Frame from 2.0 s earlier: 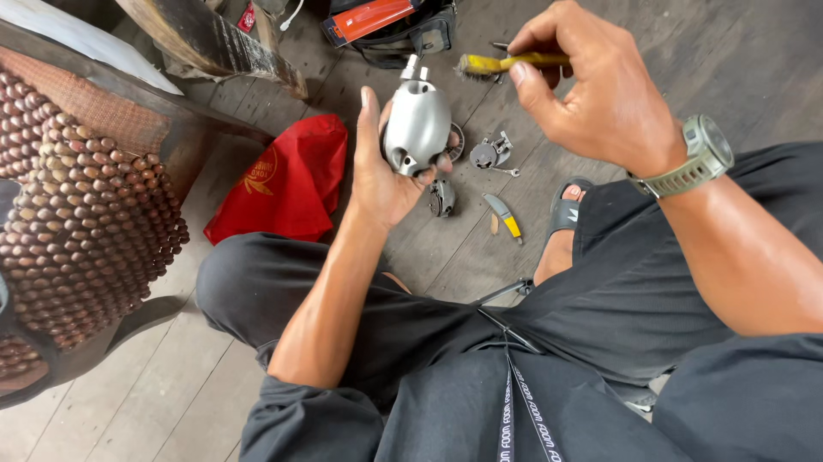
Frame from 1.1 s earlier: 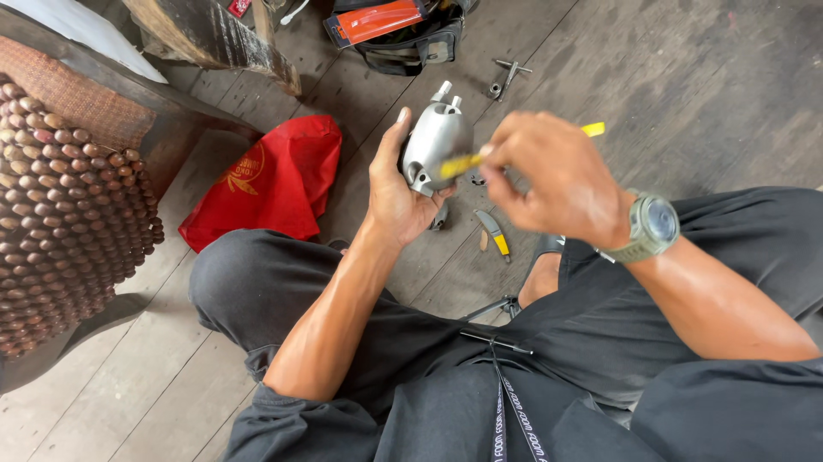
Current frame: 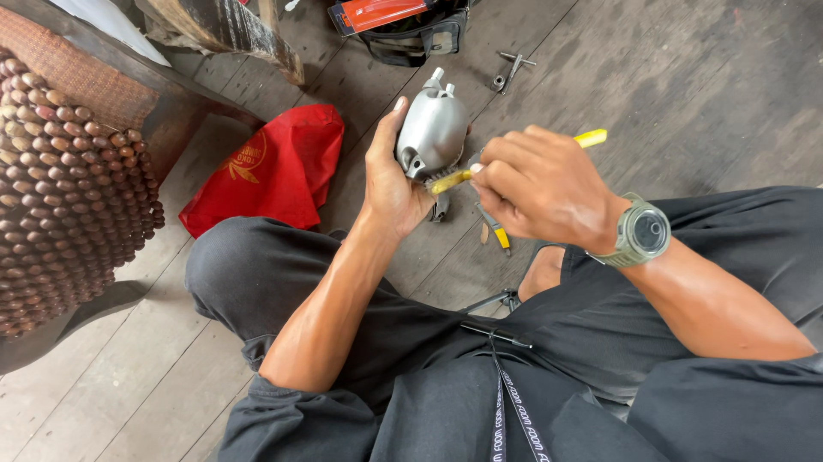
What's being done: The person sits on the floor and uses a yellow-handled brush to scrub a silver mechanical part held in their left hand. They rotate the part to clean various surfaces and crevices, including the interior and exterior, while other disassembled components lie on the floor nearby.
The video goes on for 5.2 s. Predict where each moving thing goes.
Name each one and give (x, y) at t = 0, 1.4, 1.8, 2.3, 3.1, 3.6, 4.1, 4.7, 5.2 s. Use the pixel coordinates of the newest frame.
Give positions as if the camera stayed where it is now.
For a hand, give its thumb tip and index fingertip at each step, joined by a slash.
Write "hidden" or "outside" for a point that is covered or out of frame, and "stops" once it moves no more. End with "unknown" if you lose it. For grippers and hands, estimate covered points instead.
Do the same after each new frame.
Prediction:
silver mechanical housing: (432, 130) (439, 141) (438, 141) (441, 141) (443, 141) (441, 144) (445, 152) (461, 143) (468, 144)
yellow-handled brush: (463, 176) (486, 158) (480, 166) (464, 185) (466, 187) (489, 168) (513, 136) (525, 94) (521, 111)
left hand: (405, 98)/(454, 112) (415, 107)/(461, 121) (415, 108)/(465, 122) (416, 115)/(457, 118) (417, 122)/(454, 125) (416, 128)/(445, 98) (427, 137)/(458, 94) (455, 166)/(459, 103) (500, 180)/(440, 93)
right hand: (477, 176)/(491, 185) (496, 159)/(506, 164) (490, 167)/(500, 170) (483, 187)/(494, 194) (480, 191)/(494, 195) (498, 171)/(508, 172) (523, 139)/(540, 142) (539, 104)/(552, 100) (507, 127)/(523, 107)

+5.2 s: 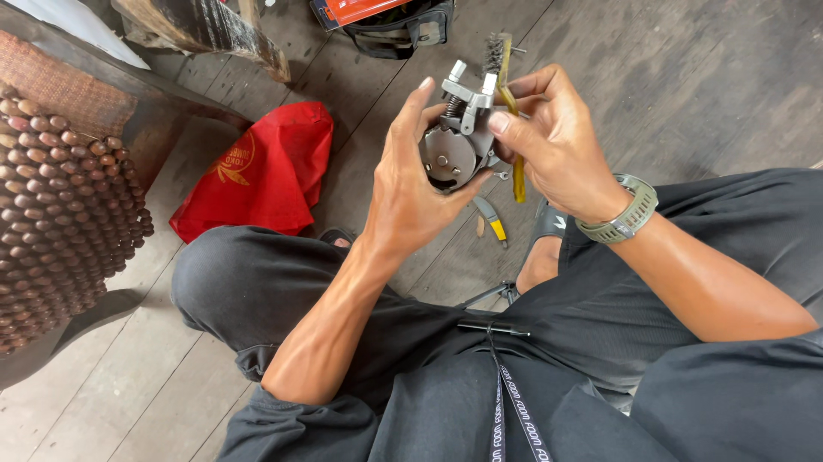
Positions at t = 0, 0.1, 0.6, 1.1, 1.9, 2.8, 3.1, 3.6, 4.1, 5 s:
silver mechanical housing: (457, 139) (458, 138) (463, 142) (461, 145) (445, 178) (404, 178) (404, 181) (400, 178) (401, 177) (410, 185)
yellow-handled brush: (509, 103) (510, 100) (516, 98) (512, 103) (496, 131) (484, 143) (469, 158) (462, 172) (466, 167) (469, 162)
left hand: (492, 175)/(425, 88) (495, 177)/(425, 90) (500, 169)/(448, 93) (493, 170)/(452, 108) (485, 203)/(439, 139) (434, 200)/(392, 151) (439, 202)/(394, 151) (437, 204)/(386, 169) (432, 204)/(389, 145) (386, 171)/(408, 167)
right hand: (495, 119)/(512, 99) (499, 113)/(513, 96) (504, 113)/(518, 96) (502, 115)/(515, 98) (486, 149)/(501, 124) (486, 152)/(493, 138) (481, 161)/(487, 158) (478, 170)/(487, 177) (483, 165)/(490, 171) (487, 162)/(489, 166)

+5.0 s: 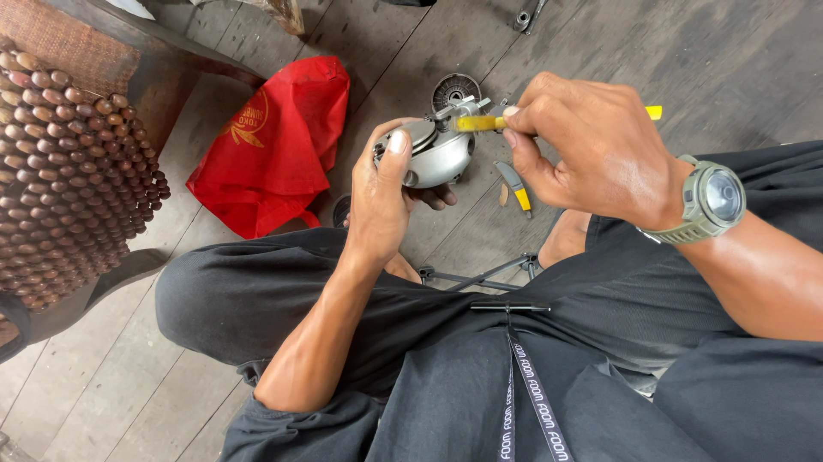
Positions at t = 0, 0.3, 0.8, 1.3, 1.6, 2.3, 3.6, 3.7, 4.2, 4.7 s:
silver mechanical housing: (431, 149) (439, 143) (443, 130) (445, 119) (445, 123) (442, 126) (414, 185) (416, 191) (401, 178) (392, 171)
yellow-handled brush: (498, 123) (502, 116) (507, 107) (487, 134) (505, 108) (495, 104) (445, 180) (447, 166) (420, 208) (427, 143)
left hand: (404, 133)/(428, 129) (401, 124)/(436, 125) (415, 114)/(435, 112) (426, 118)/(438, 111) (416, 117)/(431, 113) (421, 118)/(430, 126) (390, 174)/(414, 179) (389, 179)/(422, 182) (374, 172)/(390, 165) (368, 159)/(405, 155)
right hand: (519, 123)/(521, 128) (522, 120)/(523, 123) (527, 110)/(534, 120) (502, 139)/(521, 150) (520, 115)/(532, 125) (509, 107)/(519, 113) (461, 165)/(482, 180) (459, 154)/(476, 165) (435, 195)/(449, 209) (437, 139)/(453, 146)

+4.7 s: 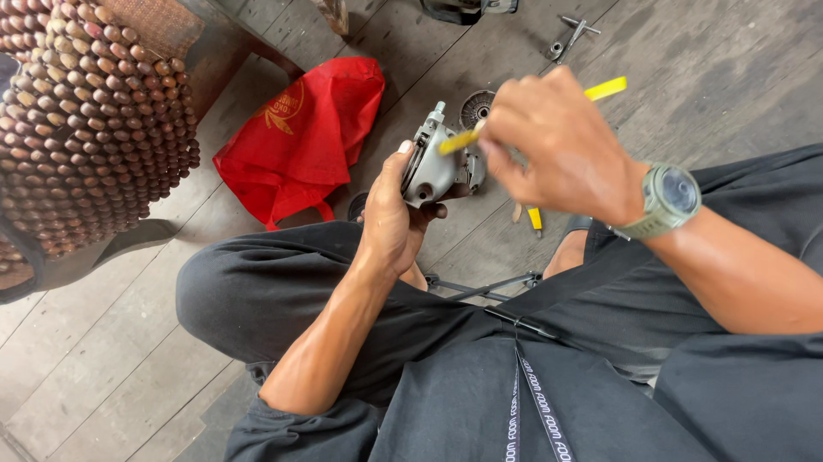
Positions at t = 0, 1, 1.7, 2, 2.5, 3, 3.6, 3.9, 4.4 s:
yellow-handled brush: (472, 136) (473, 163) (474, 163) (460, 184) (481, 149) (463, 191) (482, 152) (482, 150) (473, 168)
left hand: (411, 146)/(444, 149) (406, 154)/(410, 133) (403, 156)/(406, 134) (401, 151)/(417, 142) (403, 148)/(426, 148) (402, 152)/(419, 141) (405, 161)/(414, 139) stops
right hand: (482, 134)/(497, 141) (482, 159)/(505, 172) (485, 157)/(509, 168) (470, 182)/(493, 185) (491, 146)/(519, 159) (475, 185)/(496, 195) (490, 150)/(521, 164) (495, 140)/(523, 156) (482, 159)/(515, 178)

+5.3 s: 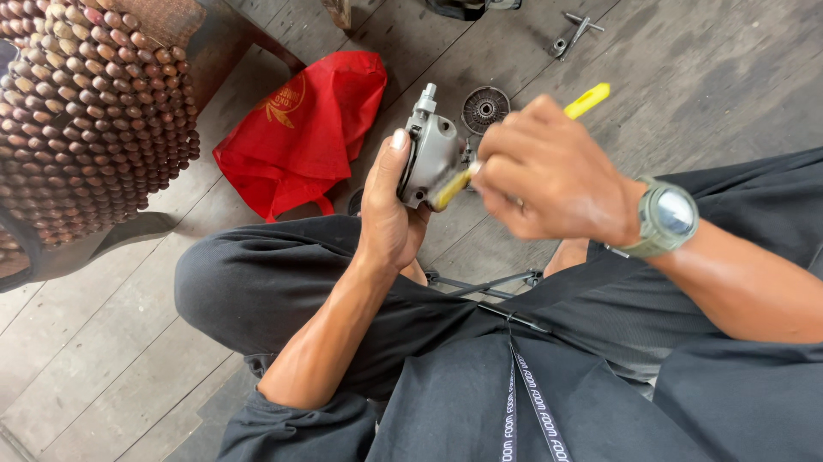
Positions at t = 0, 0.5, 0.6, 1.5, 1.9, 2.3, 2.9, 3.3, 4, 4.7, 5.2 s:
yellow-handled brush: (463, 180) (485, 137) (470, 158) (453, 185) (454, 181) (453, 181) (453, 184) (453, 183) (458, 173) (466, 154) (446, 193)
left hand: (403, 133)/(435, 137) (402, 137)/(430, 135) (404, 138)/(426, 142) (399, 134)/(430, 135) (395, 135)/(427, 138) (394, 138)/(420, 141) stops
right hand: (477, 174)/(497, 186) (496, 135)/(514, 143) (481, 151)/(508, 167) (470, 176)/(485, 189) (471, 173)/(489, 188) (471, 175)/(486, 187) (471, 179)/(488, 189) (470, 174)/(486, 186) (475, 166)/(497, 187) (476, 150)/(502, 163) (462, 189)/(476, 195)

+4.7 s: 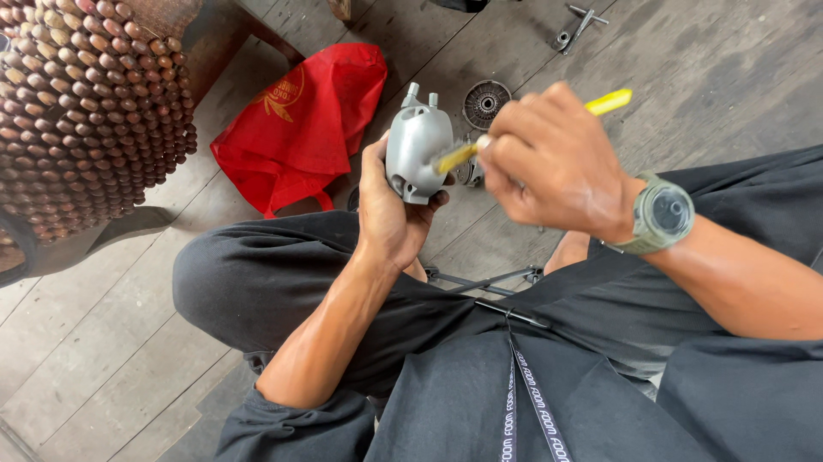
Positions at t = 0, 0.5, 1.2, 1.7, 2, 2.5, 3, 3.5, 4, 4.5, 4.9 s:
yellow-handled brush: (469, 150) (448, 189) (452, 179) (448, 186) (443, 192) (449, 174) (446, 184) (439, 197) (443, 182) (439, 193) (440, 194)
right hand: (479, 146)/(506, 160) (465, 186)/(479, 192) (469, 177)/(477, 180) (461, 185)/(474, 189) (457, 193)/(473, 200) (463, 178)/(484, 188) (457, 184)/(480, 196) (447, 202)/(472, 209) (451, 188)/(477, 197) (450, 198)/(471, 208) (447, 201)/(478, 212)

